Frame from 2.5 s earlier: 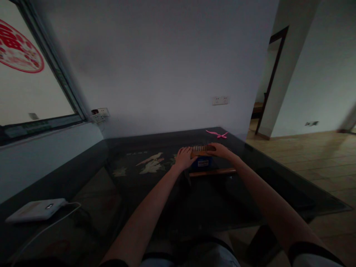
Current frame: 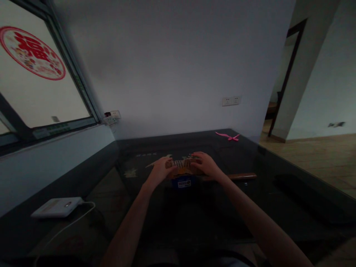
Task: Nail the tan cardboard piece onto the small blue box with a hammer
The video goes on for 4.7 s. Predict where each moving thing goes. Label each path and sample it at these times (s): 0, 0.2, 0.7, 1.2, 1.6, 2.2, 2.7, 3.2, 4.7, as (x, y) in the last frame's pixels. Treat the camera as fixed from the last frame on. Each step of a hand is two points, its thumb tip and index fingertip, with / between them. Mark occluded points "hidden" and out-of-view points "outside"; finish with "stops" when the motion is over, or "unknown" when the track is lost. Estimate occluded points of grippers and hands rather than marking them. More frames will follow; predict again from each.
small metal nails: hidden hidden hidden (175, 164) (170, 160) (139, 188) (140, 188) (140, 187) hidden
small metal nails: hidden hidden hidden hidden (177, 168) (174, 169) (146, 189) (144, 187) hidden
left hand: (176, 167)/(174, 160) (176, 168)/(176, 165) (177, 166)/(177, 168) (175, 166)/(176, 168) (170, 160)/(170, 161) (140, 187)/(140, 188) (142, 189)/(143, 189) (139, 189)/(143, 185) (181, 168)/(181, 166)
right hand: (192, 164)/(190, 156) (189, 165)/(186, 161) (187, 162)/(187, 164) (176, 172)/(178, 175) (175, 171)/(179, 175) (171, 173)/(175, 177) (147, 195)/(148, 194) (146, 191)/(145, 190) (184, 166)/(183, 165)

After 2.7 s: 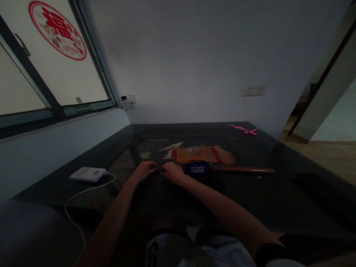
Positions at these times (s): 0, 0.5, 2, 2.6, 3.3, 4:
small metal nails: hidden hidden (193, 149) (194, 150) (151, 162) (153, 162)
small metal nails: hidden hidden (197, 150) (197, 149) (164, 178) (161, 168)
left hand: (157, 169)/(157, 169) (154, 168)/(157, 166) (195, 154)/(196, 153) (194, 152)/(193, 153) (152, 163)/(151, 164) (154, 167)/(154, 163)
right hand: (162, 174)/(162, 173) (160, 171)/(160, 170) (198, 153)/(197, 152) (198, 148)/(197, 150) (169, 177)/(167, 178) (166, 171)/(164, 172)

